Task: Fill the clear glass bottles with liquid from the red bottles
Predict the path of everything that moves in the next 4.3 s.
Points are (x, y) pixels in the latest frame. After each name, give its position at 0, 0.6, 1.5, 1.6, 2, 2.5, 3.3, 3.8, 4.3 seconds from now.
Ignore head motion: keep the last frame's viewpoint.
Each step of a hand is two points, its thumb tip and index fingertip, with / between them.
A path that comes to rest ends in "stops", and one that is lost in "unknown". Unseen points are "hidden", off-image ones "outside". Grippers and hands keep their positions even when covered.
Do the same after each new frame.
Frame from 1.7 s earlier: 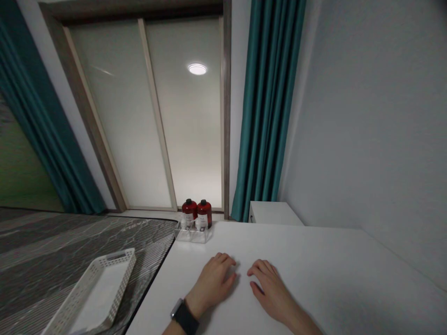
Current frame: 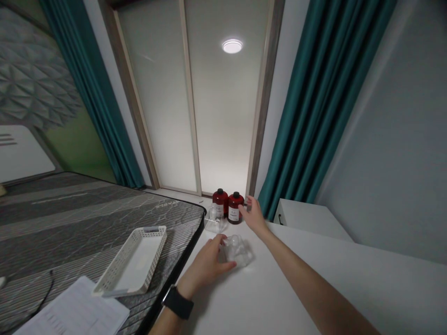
red bottle with white label: (235, 208) (243, 218) (315, 305) (316, 305) (313, 302) (312, 315) (311, 319) stops
black bottle cap: (236, 195) (245, 203) (325, 287) (326, 287) (321, 285) (321, 296) (320, 296) (321, 296) (324, 299)
clear square glass bottle: (236, 253) (237, 252) (270, 274) (276, 277) stops
clear pump dispenser top: (235, 242) (236, 241) (261, 254) (265, 254) stops
left hand: (232, 264)/(228, 242) (233, 262)/(229, 243) (252, 272)/(247, 238) (249, 265)/(245, 236) (292, 301)/(302, 285) (325, 300)/(332, 292) (317, 304)/(319, 293) (311, 302)/(317, 288) (310, 300)/(315, 293)
right hand: (240, 206)/(245, 197) (240, 211)/(243, 203) (324, 306)/(313, 270) (323, 305)/(313, 269) (336, 296)/(309, 266) (332, 320)/(299, 276) outside/(303, 289) (345, 293)/(330, 285) (343, 312)/(329, 290)

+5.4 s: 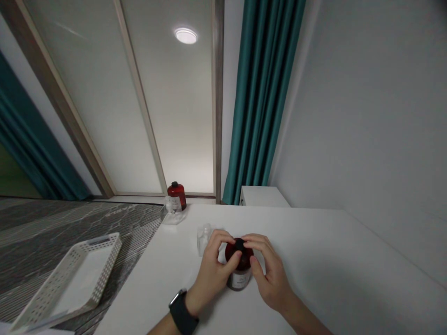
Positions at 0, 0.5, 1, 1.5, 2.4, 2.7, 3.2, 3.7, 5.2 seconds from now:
red bottle with white label: (239, 265) (239, 265) (239, 265) (240, 265) (239, 265) (239, 266) (239, 265) (241, 265) (244, 251)
black bottle cap: (239, 244) (240, 244) (239, 243) (241, 244) (240, 243) (240, 243) (247, 238) (275, 228) (270, 230)
right hand: (253, 256)/(242, 248) (252, 256)/(243, 242) (252, 258)/(242, 243) (255, 256)/(246, 239) (244, 247)/(241, 240) (241, 250)/(241, 244) (251, 238)/(250, 231) (269, 229)/(272, 228) (244, 252)/(245, 224)

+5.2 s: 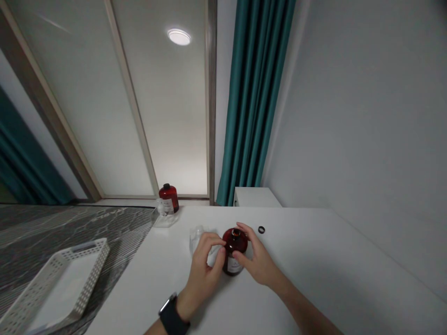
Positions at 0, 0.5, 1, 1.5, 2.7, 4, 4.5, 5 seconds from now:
red bottle with white label: (235, 251) (239, 218) stops
clear square glass bottle: (200, 243) (200, 243) (200, 243) (200, 243) (218, 262) (217, 268) stops
clear pump dispenser top: (199, 230) (199, 230) (199, 230) (199, 230) (212, 260) (221, 254) stops
left hand: (221, 247)/(227, 247) (221, 249)/(228, 250) (200, 233)/(204, 235) (196, 242)/(194, 224) (216, 266)/(219, 251) (221, 271)/(220, 255) (221, 272)/(218, 247) (221, 282)/(219, 249)
right hand: (235, 252)/(237, 225) (238, 212)/(242, 198) (252, 214)/(254, 204) (230, 253)/(221, 253) (220, 278)/(221, 243) (228, 261)/(225, 238) (226, 262)/(225, 234) (231, 266)/(223, 236)

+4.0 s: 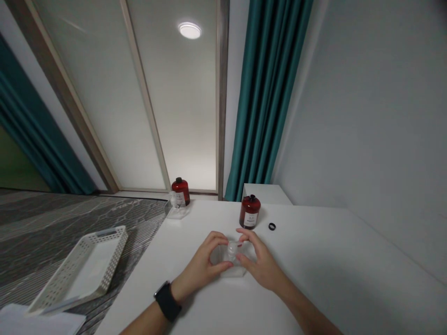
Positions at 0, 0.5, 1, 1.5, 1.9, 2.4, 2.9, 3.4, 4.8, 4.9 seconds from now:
clear square glass bottle: (230, 260) (229, 259) (230, 258) (231, 253) (231, 250) (230, 250) (229, 256) (231, 256) (238, 260) (236, 260)
clear pump dispenser top: (233, 247) (232, 247) (233, 248) (235, 246) (236, 245) (236, 245) (236, 245) (236, 247) (251, 233) (251, 232)
left hand: (232, 263)/(231, 248) (232, 264)/(229, 240) (232, 274)/(230, 242) (233, 271)/(231, 243) (232, 271)/(232, 243) (231, 270)/(233, 242) (232, 271)/(234, 243) (232, 271)/(233, 242) (228, 273)/(231, 245) (228, 272)/(232, 245)
right hand: (239, 254)/(236, 232) (237, 255)/(236, 228) (242, 259)/(234, 230) (238, 256)/(239, 226) (240, 259)/(237, 227) (238, 257)/(233, 231) (237, 256)/(233, 232) (237, 258)/(232, 231) (251, 230)/(249, 223) (251, 231)/(248, 225)

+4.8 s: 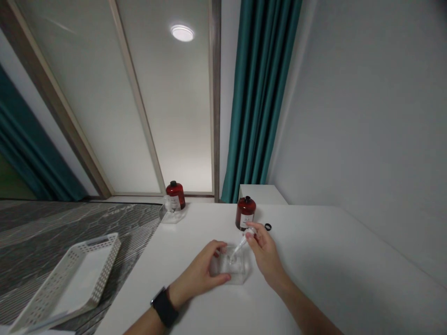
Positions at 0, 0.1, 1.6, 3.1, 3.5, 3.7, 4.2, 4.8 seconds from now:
clear square glass bottle: (233, 264) (231, 264) (232, 263) (228, 262) (227, 256) (227, 256) (227, 256) (224, 255)
clear pump dispenser top: (247, 235) (246, 234) (262, 231) stops
left hand: (225, 276)/(227, 248) (225, 276)/(228, 248) (226, 274)/(228, 248) (224, 272)/(226, 244) (224, 270)/(224, 240) (227, 270)/(224, 240) (224, 268)/(224, 242) (221, 265)/(221, 241)
right hand: (247, 232)/(245, 225) (246, 233)/(244, 227) (260, 234)/(262, 229) (237, 251)/(230, 242) (236, 254)/(231, 238) (235, 255)/(229, 239) (254, 223)/(260, 210) (243, 211)/(247, 201)

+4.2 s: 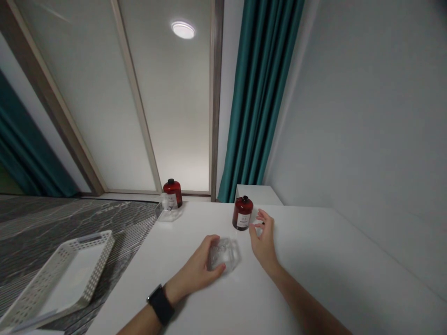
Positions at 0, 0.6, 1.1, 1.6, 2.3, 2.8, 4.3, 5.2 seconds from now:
red bottle with white label: (242, 213) (241, 218) (251, 249) (250, 255) (248, 249) (245, 252) (244, 255) (245, 260)
clear square glass bottle: (224, 255) (221, 253) (220, 253) (220, 253) (217, 256) (220, 257) (215, 255) (219, 262)
left hand: (221, 266)/(221, 240) (217, 264)/(219, 239) (217, 263)/(217, 238) (221, 266)/(215, 235) (221, 267)/(215, 238) (228, 267)/(220, 244) (220, 270)/(216, 238) (223, 278)/(221, 242)
right hand: (251, 223)/(257, 210) (241, 211)/(245, 201) (255, 239)/(249, 228) (244, 257)/(256, 230) (241, 262)/(247, 231) (238, 259)/(245, 231) (244, 270)/(240, 231) (249, 275)/(239, 239)

